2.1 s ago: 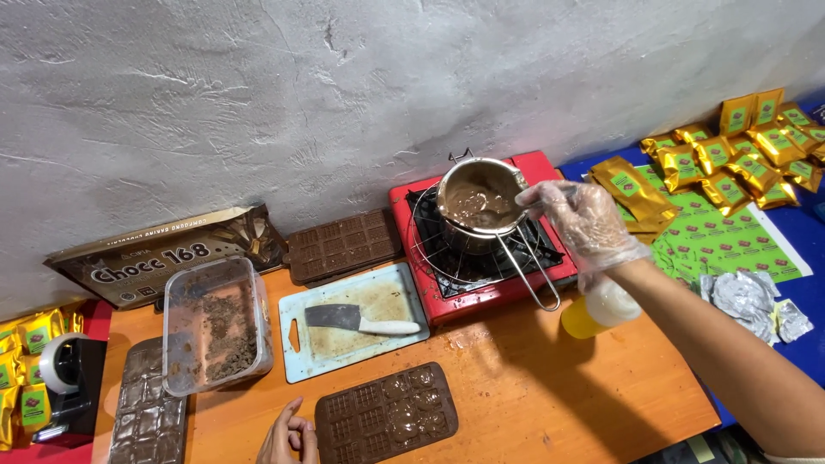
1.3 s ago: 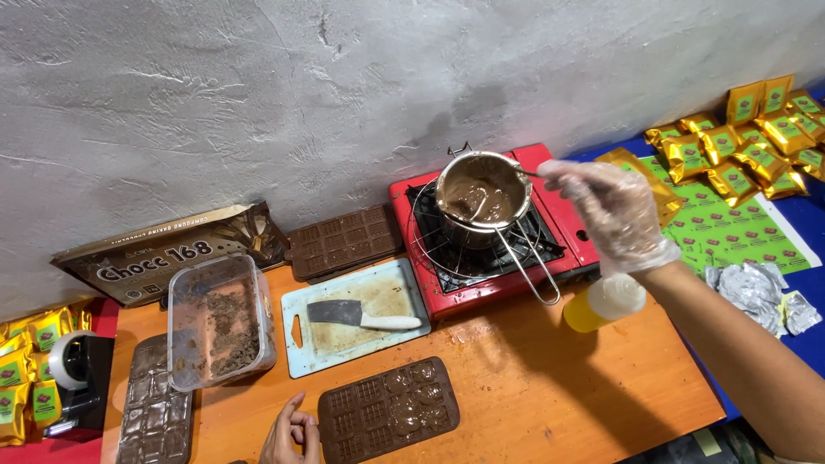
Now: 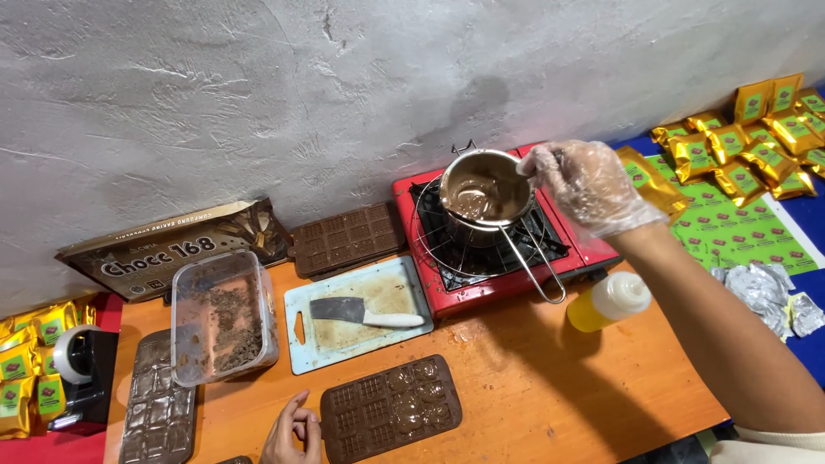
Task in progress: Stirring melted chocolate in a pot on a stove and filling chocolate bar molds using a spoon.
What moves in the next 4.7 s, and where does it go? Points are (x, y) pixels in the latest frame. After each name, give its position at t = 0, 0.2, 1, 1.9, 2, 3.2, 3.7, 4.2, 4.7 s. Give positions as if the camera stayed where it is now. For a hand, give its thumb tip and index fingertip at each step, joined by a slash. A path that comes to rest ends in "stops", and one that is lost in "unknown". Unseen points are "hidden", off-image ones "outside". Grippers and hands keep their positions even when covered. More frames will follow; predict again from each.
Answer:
metal spoon: (518, 184) (505, 179) (519, 189) (532, 161) (537, 154) (545, 186) (535, 202) (527, 204) (523, 204)
right hand: (533, 150)/(523, 171) (520, 156)/(506, 170) (545, 147)/(528, 173) (582, 174)/(567, 163) (589, 176)/(577, 163) (573, 224)/(559, 207) (578, 234)/(555, 211) (573, 237)/(553, 217) (574, 229)/(555, 211)

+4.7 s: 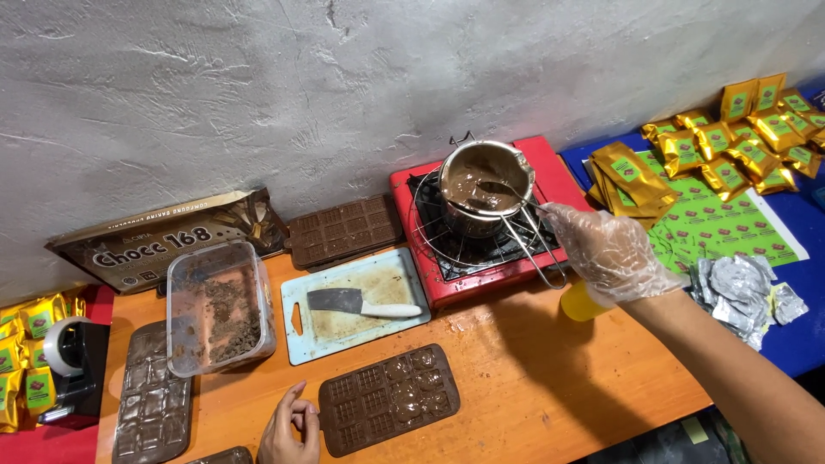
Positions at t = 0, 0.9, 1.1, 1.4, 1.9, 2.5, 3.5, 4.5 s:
metal spoon: (520, 196) (519, 196) (526, 188) (517, 175) (515, 194) (521, 191) (514, 183) (521, 194)
right hand: (568, 221)/(551, 203) (568, 219)/(553, 202) (566, 206)/(553, 191) (554, 164)/(546, 168) (544, 181)/(526, 184) (545, 162)/(525, 175) (541, 168)/(520, 174) (548, 174)/(525, 187)

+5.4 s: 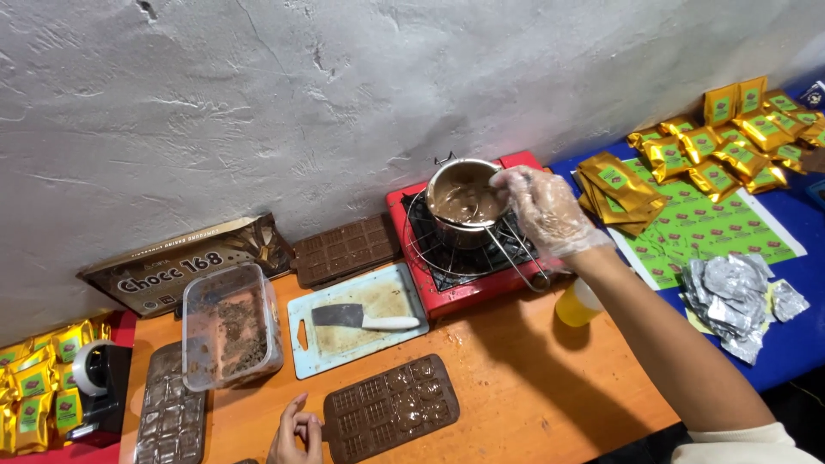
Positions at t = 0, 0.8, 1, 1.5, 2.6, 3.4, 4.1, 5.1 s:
metal spoon: (495, 193) (485, 191) (483, 192) (498, 209) (497, 209) (502, 211) (511, 182) (504, 193)
right hand: (515, 177)/(493, 188) (510, 195)/(500, 185) (514, 194)/(499, 186) (521, 193)/(512, 196) (527, 198)/(509, 200) (530, 194)/(513, 202) (552, 193)/(538, 192) (531, 221)/(524, 203)

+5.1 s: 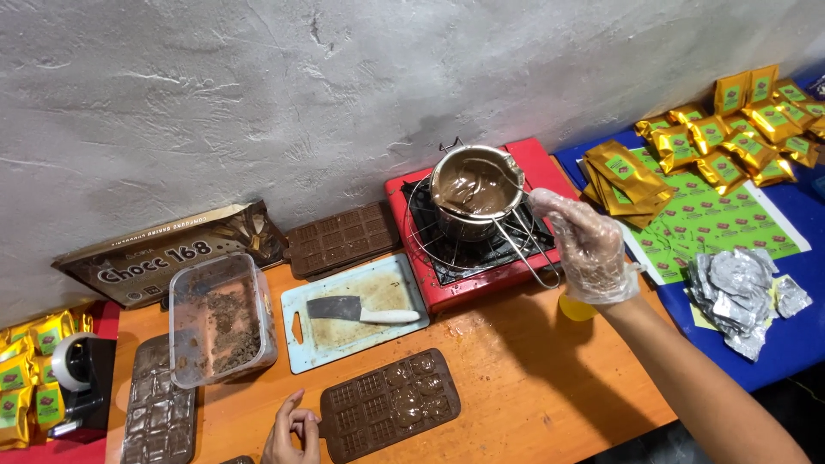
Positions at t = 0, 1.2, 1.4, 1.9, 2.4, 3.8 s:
metal spoon: (517, 186) (501, 187) (499, 206) (494, 195) (507, 186) (497, 194)
right hand: (545, 216)/(539, 197) (519, 193)/(510, 185) (524, 200)/(512, 198) (517, 194)/(508, 189) (527, 191)/(516, 185) (529, 181)/(509, 186)

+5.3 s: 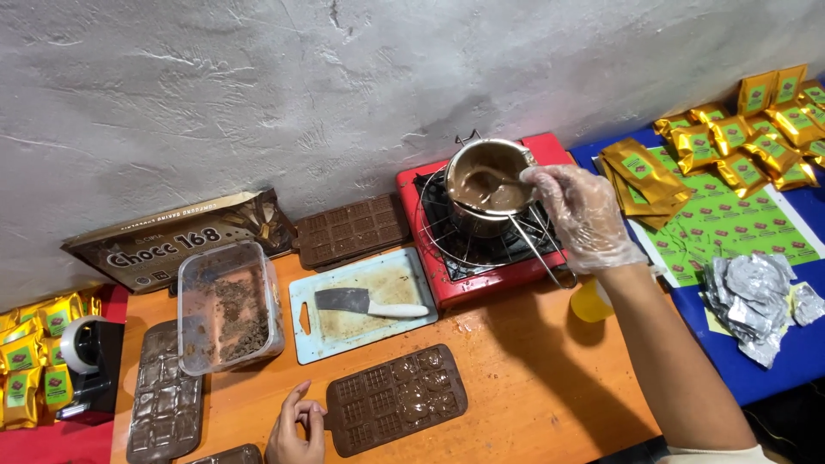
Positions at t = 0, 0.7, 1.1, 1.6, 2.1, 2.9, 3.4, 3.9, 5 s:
metal spoon: (514, 183) (527, 174) (522, 178) (524, 188) (528, 172) (542, 149) (538, 177) (523, 186) (513, 182)
right hand: (539, 176)/(528, 174) (555, 177)/(546, 169) (551, 187)/(542, 174) (569, 177)/(546, 182) (573, 181)/(556, 177) (585, 195)/(578, 175) (568, 208)/(563, 187) (559, 209)/(549, 194) (560, 189)/(542, 181)

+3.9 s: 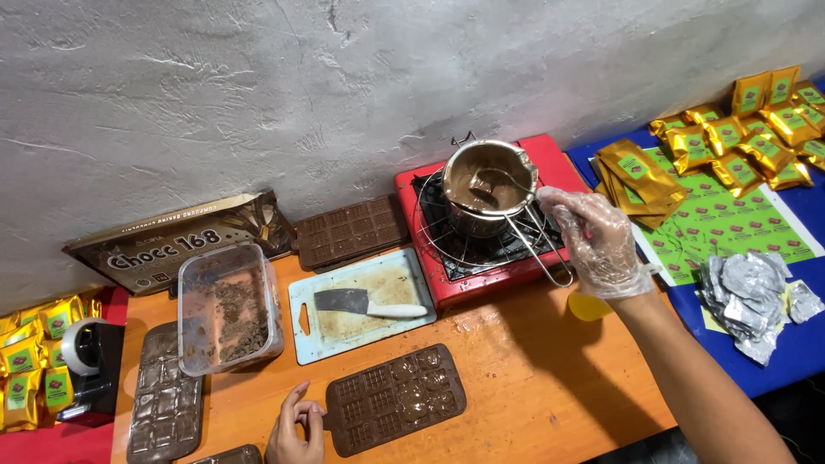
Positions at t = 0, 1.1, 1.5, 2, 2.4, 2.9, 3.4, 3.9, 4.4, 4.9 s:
metal spoon: (518, 187) (509, 183) (531, 169) (542, 145) (548, 137) (525, 183) (513, 182) (513, 184) (525, 179) (518, 195)
right hand: (554, 209)/(543, 194) (556, 189)/(538, 182) (572, 195)/(560, 176) (589, 186)/(583, 163) (591, 183)/(582, 160) (560, 204)/(547, 187) (554, 202)/(536, 187) (550, 204)/(536, 190) (550, 195)/(539, 181) (536, 181)/(527, 181)

